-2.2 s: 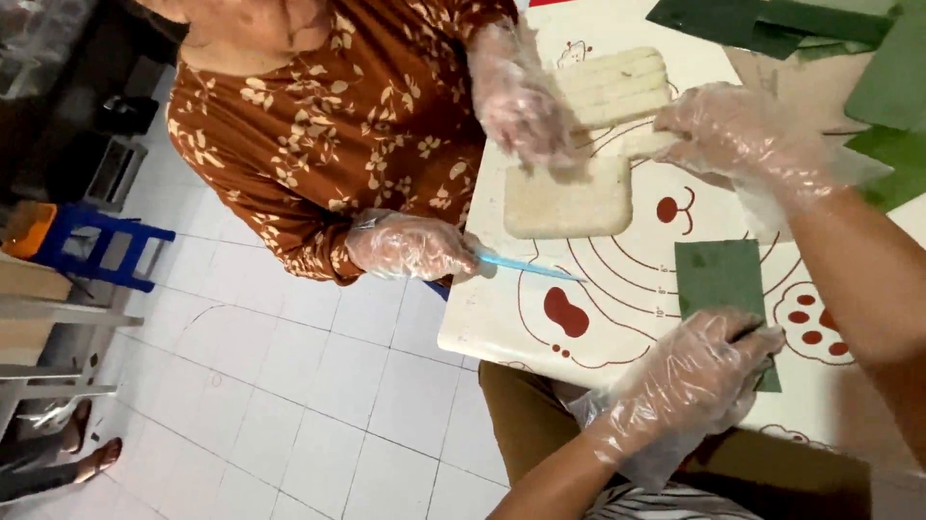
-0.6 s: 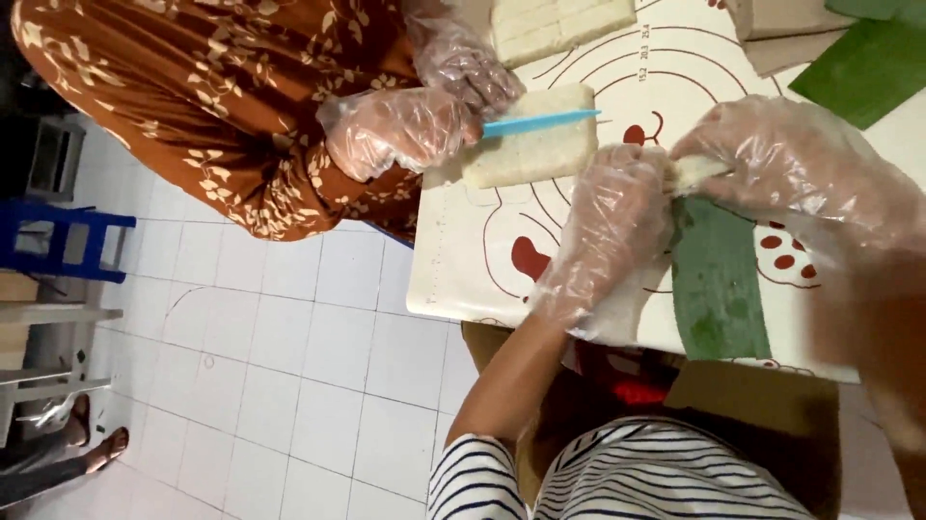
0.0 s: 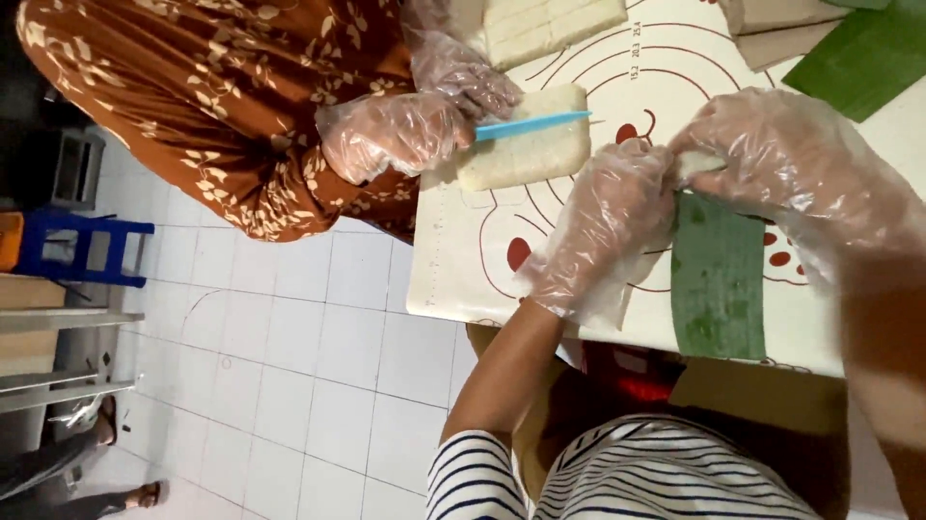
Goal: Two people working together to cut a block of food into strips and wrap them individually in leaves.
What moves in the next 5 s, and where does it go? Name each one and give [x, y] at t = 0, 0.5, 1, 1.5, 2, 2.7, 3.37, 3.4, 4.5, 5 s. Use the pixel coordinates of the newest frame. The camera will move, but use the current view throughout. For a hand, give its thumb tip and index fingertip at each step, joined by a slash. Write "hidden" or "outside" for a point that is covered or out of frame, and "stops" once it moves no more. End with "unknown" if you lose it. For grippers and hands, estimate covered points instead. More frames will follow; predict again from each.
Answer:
dark green banana leaf piece: [719, 277] [719, 277] [719, 277] [719, 277] [707, 278] [684, 260] [693, 252] [692, 250] [691, 256] [695, 247]
white sticky rice strip: [692, 170] [694, 168] [697, 167] [652, 181] [627, 195] [608, 204] [699, 269] [698, 268] [682, 281] [683, 283]
left hand: [659, 179]/[656, 175] [668, 179]/[679, 150] [662, 180]/[674, 175] [647, 205]/[645, 164] [624, 209]/[604, 215] [609, 217]/[598, 185] [645, 287]/[666, 240] [645, 284]/[665, 244] [667, 291]/[671, 261] [662, 302]/[674, 266]
right hand: [686, 182]/[674, 147] [695, 188]/[680, 141] [684, 182]/[683, 162] [706, 178]/[677, 134] [705, 331]/[687, 264] [698, 367]/[686, 316] [745, 284]/[749, 234] [742, 281]/[746, 237] [703, 303]/[700, 255] [702, 324]/[701, 302]

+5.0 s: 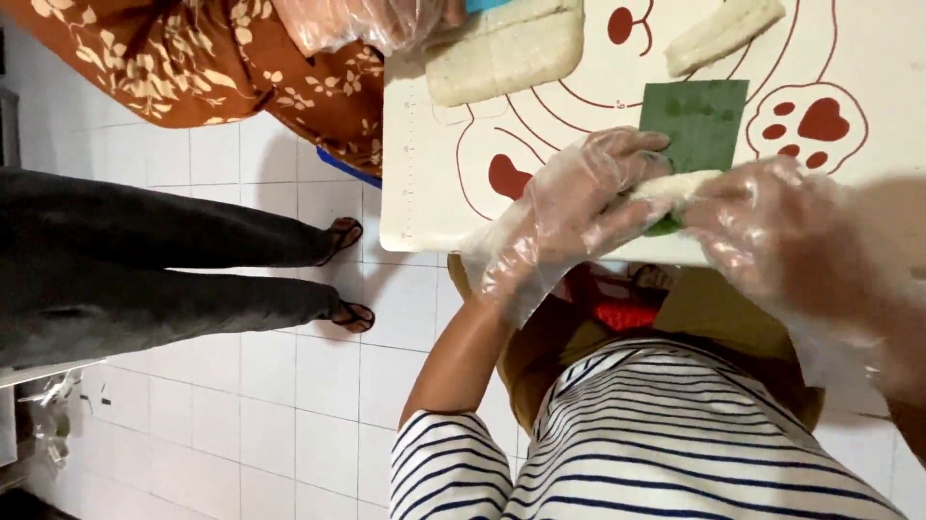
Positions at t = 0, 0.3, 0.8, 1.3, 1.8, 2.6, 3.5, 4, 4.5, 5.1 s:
left hand: [659, 204]/[669, 167] [674, 228]/[669, 170] [674, 207]/[668, 185] [668, 192]/[674, 191] [672, 208]/[690, 168] [676, 208]/[685, 194] [673, 233]/[674, 197] [661, 225]/[677, 191] [676, 212]/[667, 177] [667, 190]/[649, 184]
right hand: [695, 233]/[694, 210] [695, 211]/[693, 191] [705, 193]/[715, 179] [696, 220]/[694, 178] [708, 233]/[694, 197] [703, 236]/[697, 205] [702, 238]/[699, 202] [707, 239]/[707, 185] [714, 211]/[696, 166] [719, 187]/[704, 153]

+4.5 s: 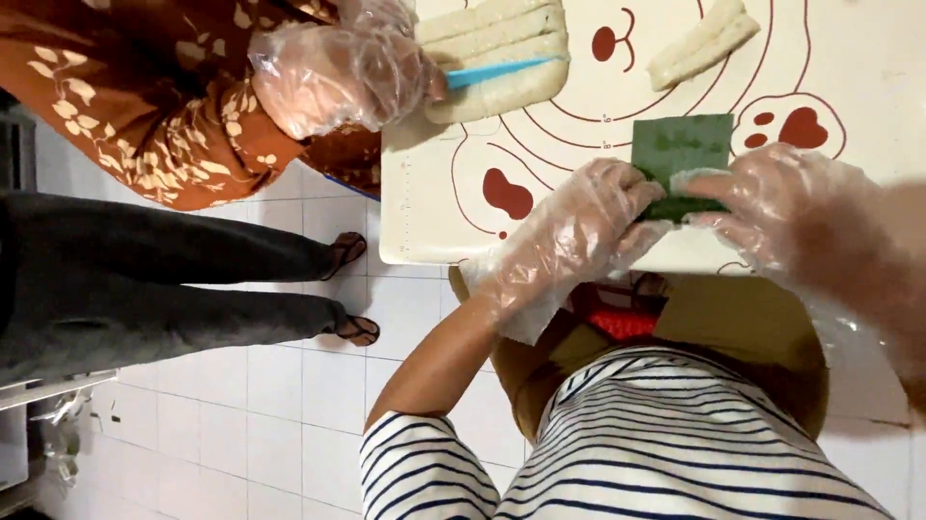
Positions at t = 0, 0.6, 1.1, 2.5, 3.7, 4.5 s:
dark green banana leaf piece: [680, 165] [676, 167] [673, 159] [665, 173] [681, 181] [770, 200]
left hand: [669, 222]/[660, 188] [659, 201]/[643, 195] [659, 179]/[636, 182] [658, 209]/[658, 179] [686, 188]/[693, 184] [790, 199]/[793, 177]
right hand: [707, 219]/[688, 177] [709, 196]/[694, 164] [688, 208]/[704, 175] [731, 216]/[714, 163] [680, 203]/[695, 153] [694, 246]/[812, 121]

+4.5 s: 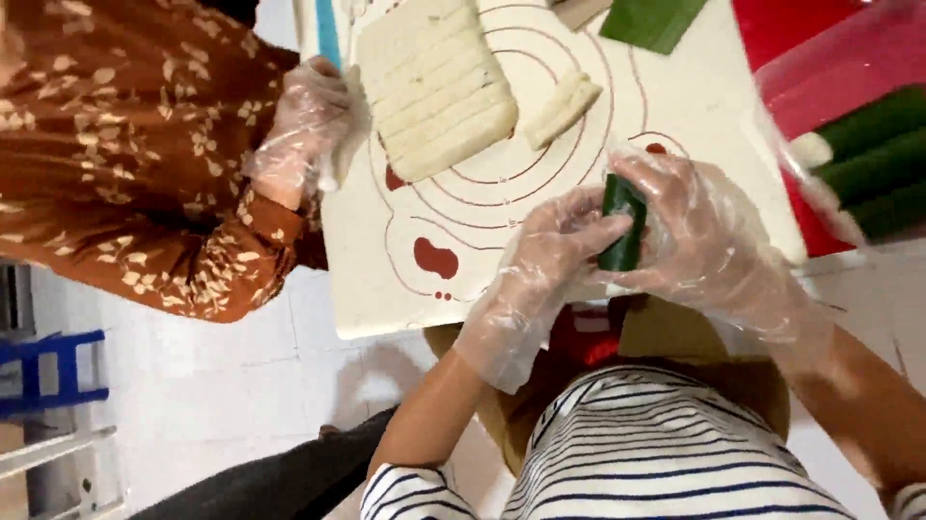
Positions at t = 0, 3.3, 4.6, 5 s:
white sticky rice strip: [561, 111] [561, 111] hidden [495, 129]
green banana leaf piece: hidden outside [536, 59] [502, 240]
left hand: [630, 221]/[638, 200] [497, 226]/[516, 199] [475, 138]/[493, 137] [462, 275]/[466, 264]
right hand: [582, 271]/[626, 158] [620, 32]/[657, 8] [551, 84]/[565, 96] [528, 136]/[479, 88]

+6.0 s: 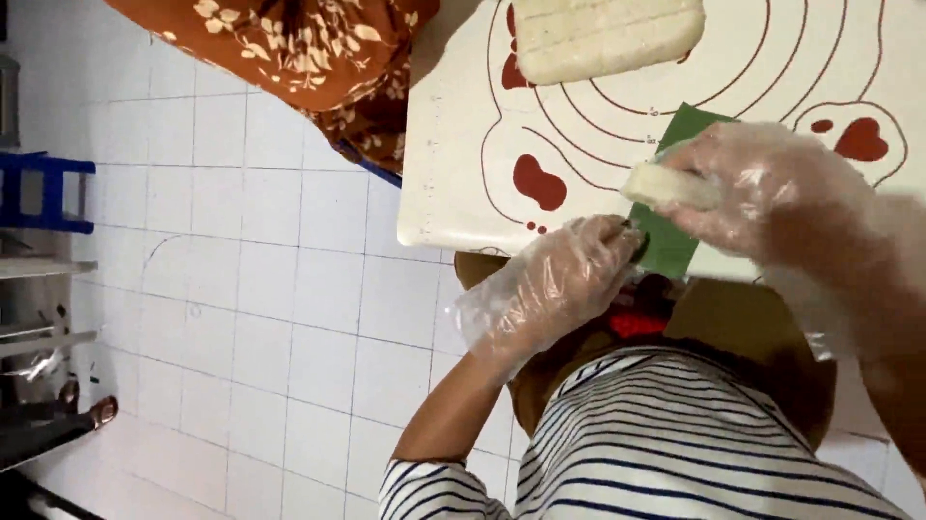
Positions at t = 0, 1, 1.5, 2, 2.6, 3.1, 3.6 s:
white sticky rice strip: [671, 188] [674, 217] [667, 211] [673, 214] [701, 216] hidden hidden
green banana leaf piece: [680, 181] [697, 176] [685, 172] [689, 185] [719, 182] [703, 174] [694, 165]
left hand: [632, 258]/[632, 233] [654, 263]/[674, 248] [667, 268]/[676, 253] [650, 253]/[681, 265] [663, 225]/[668, 223] [677, 217]/[654, 235] [663, 213]/[661, 231]
right hand: [675, 208]/[666, 178] [688, 246]/[672, 188] [713, 220]/[673, 179] [685, 238]/[662, 175] [738, 257]/[778, 212] [707, 235]/[704, 206] [697, 228]/[714, 183]

